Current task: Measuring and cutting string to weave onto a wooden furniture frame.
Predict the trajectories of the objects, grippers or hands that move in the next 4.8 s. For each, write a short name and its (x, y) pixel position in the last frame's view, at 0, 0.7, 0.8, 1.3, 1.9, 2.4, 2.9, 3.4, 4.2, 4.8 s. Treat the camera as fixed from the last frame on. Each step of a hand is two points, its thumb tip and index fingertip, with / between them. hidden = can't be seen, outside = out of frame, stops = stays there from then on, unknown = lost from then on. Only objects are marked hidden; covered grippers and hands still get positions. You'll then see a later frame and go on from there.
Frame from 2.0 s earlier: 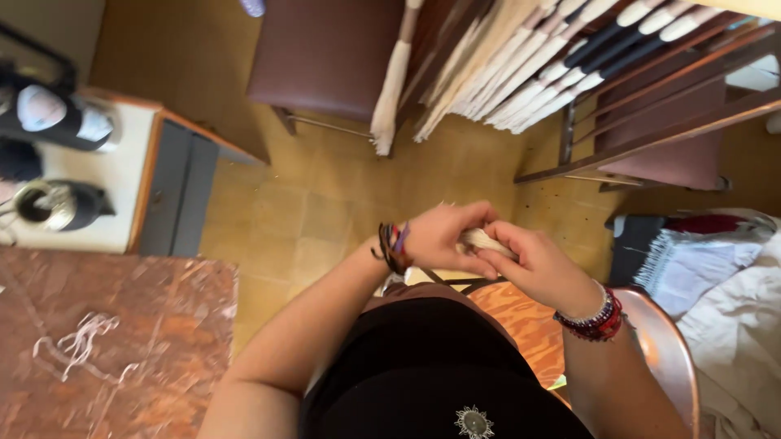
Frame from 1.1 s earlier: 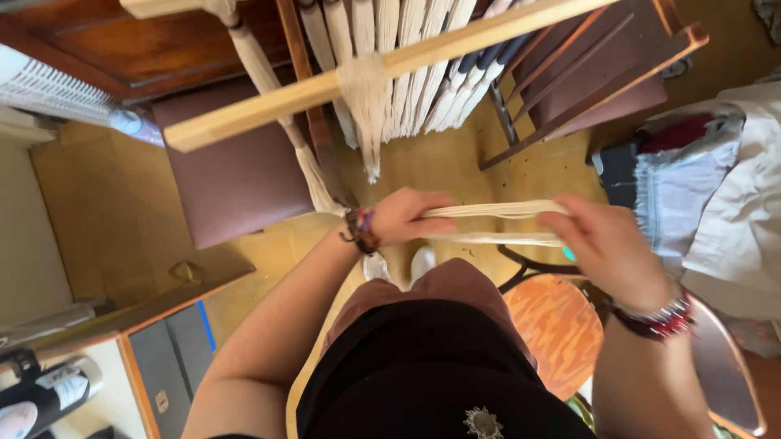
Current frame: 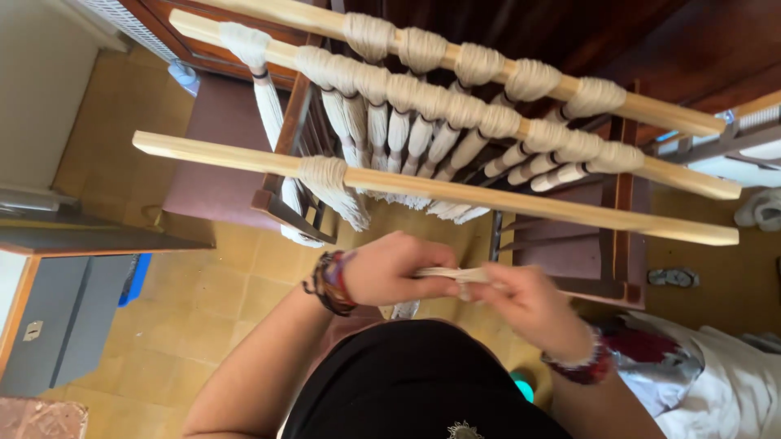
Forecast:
bundle of cut cream strings: (458, 274) (561, 159) (525, 161) (498, 161) (460, 143) (415, 166) (416, 194) (420, 186) (426, 185) (433, 194)
left hand: (453, 289)/(452, 281) (501, 112)/(496, 120) (459, 144)/(448, 148) (429, 145)/(425, 146) (443, 185)/(444, 206) (409, 214)/(407, 237) (420, 211)/(411, 211) (419, 204)/(415, 203) (419, 202)/(416, 200) (399, 208)/(406, 193)
right hand: (478, 290)/(472, 286) (580, 180)/(561, 193) (546, 178)/(535, 182) (493, 153)/(503, 113) (475, 126)/(454, 100) (434, 136)/(415, 137) (450, 173)/(438, 169) (422, 207)/(424, 183) (406, 205)/(411, 196) (386, 204)/(397, 205)

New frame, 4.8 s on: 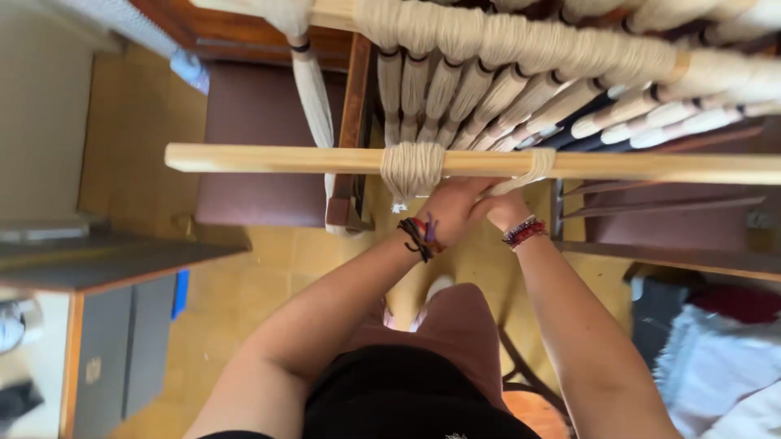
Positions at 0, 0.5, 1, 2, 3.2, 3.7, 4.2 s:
bundle of cut cream strings: (527, 173) (538, 169) (526, 162) (528, 161) (448, 171) (458, 172) (486, 162)
left hand: (499, 198)/(503, 178) (472, 206)/(470, 196) (461, 209)/(458, 201) (443, 208)/(442, 203) (426, 222)/(420, 222) (423, 230)/(418, 226) (415, 218)/(422, 218)
right hand: (460, 190)/(468, 188) (460, 201)/(463, 206) (464, 217)/(464, 218) (453, 215)/(453, 213) (426, 221)/(428, 226) (422, 226)/(430, 231) (439, 233)/(435, 231)

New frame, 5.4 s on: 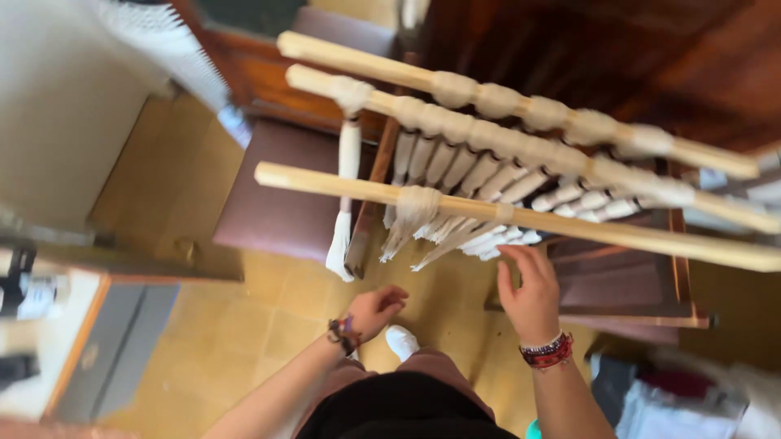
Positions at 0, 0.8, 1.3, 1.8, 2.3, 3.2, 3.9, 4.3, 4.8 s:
left hand: (400, 308)/(406, 298) outside outside outside outside outside outside outside outside
right hand: (501, 265)/(496, 251) outside outside outside outside outside outside outside outside

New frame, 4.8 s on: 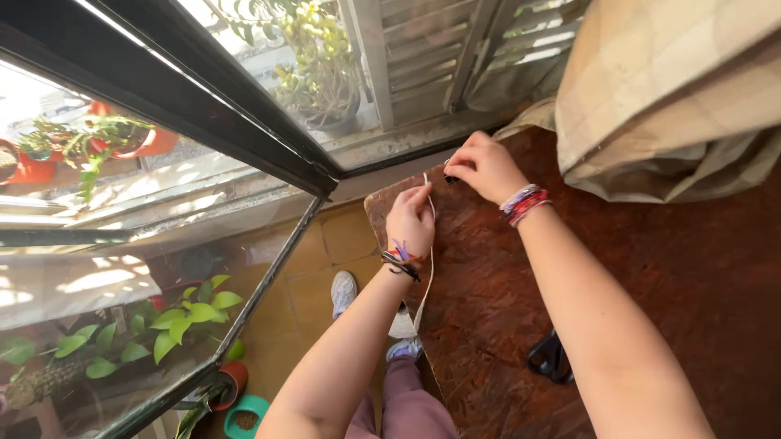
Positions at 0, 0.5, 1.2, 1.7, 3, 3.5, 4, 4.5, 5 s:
long white string strand from spool: (431, 262) (421, 179) (422, 181) (432, 224) outside outside (484, 394) (486, 374) (493, 392)
black binder clip: (450, 173) (426, 159) (423, 174) (415, 180) stops
left hand: (425, 208)/(430, 183) (444, 212)/(426, 183) (452, 217)/(424, 188) (450, 249)/(424, 214) outside outside (429, 425)/(428, 429) (363, 182)/(367, 187) (404, 307)/(415, 303)
right hand: (447, 172)/(450, 167) (420, 152)/(418, 142) (414, 172)/(422, 155) (442, 187)/(448, 180) outside outside outside outside/(413, 416) (461, 388)/(452, 364)

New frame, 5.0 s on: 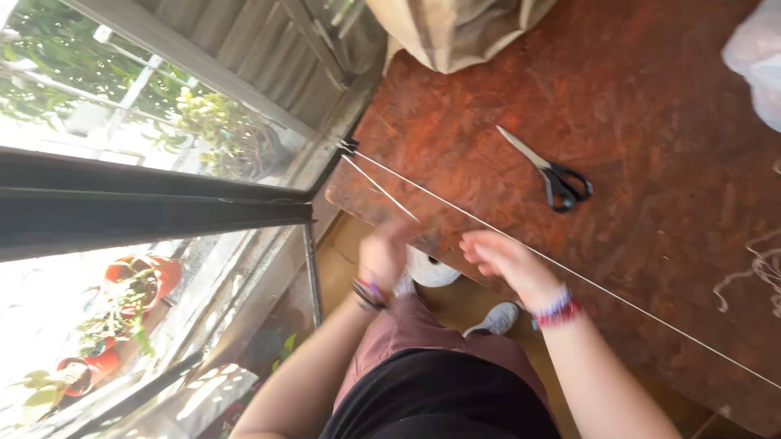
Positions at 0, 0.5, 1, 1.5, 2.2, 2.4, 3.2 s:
long white string strand from spool: (512, 241) (597, 282) (578, 285) (537, 270) (537, 249) (525, 242) (576, 273)
left hand: (408, 232)/(414, 224) (629, 377)/(634, 375) (635, 419)/(636, 411) (564, 347)/(554, 337) (318, 158)/(326, 153) (325, 144)/(334, 136) (624, 369)/(633, 369)
right hand: (477, 249)/(463, 241) (744, 366)/(746, 363) (736, 388)/(731, 391) (536, 356)/(537, 349) (482, 328)/(482, 319) (462, 318)/(464, 310) (729, 360)/(732, 356)

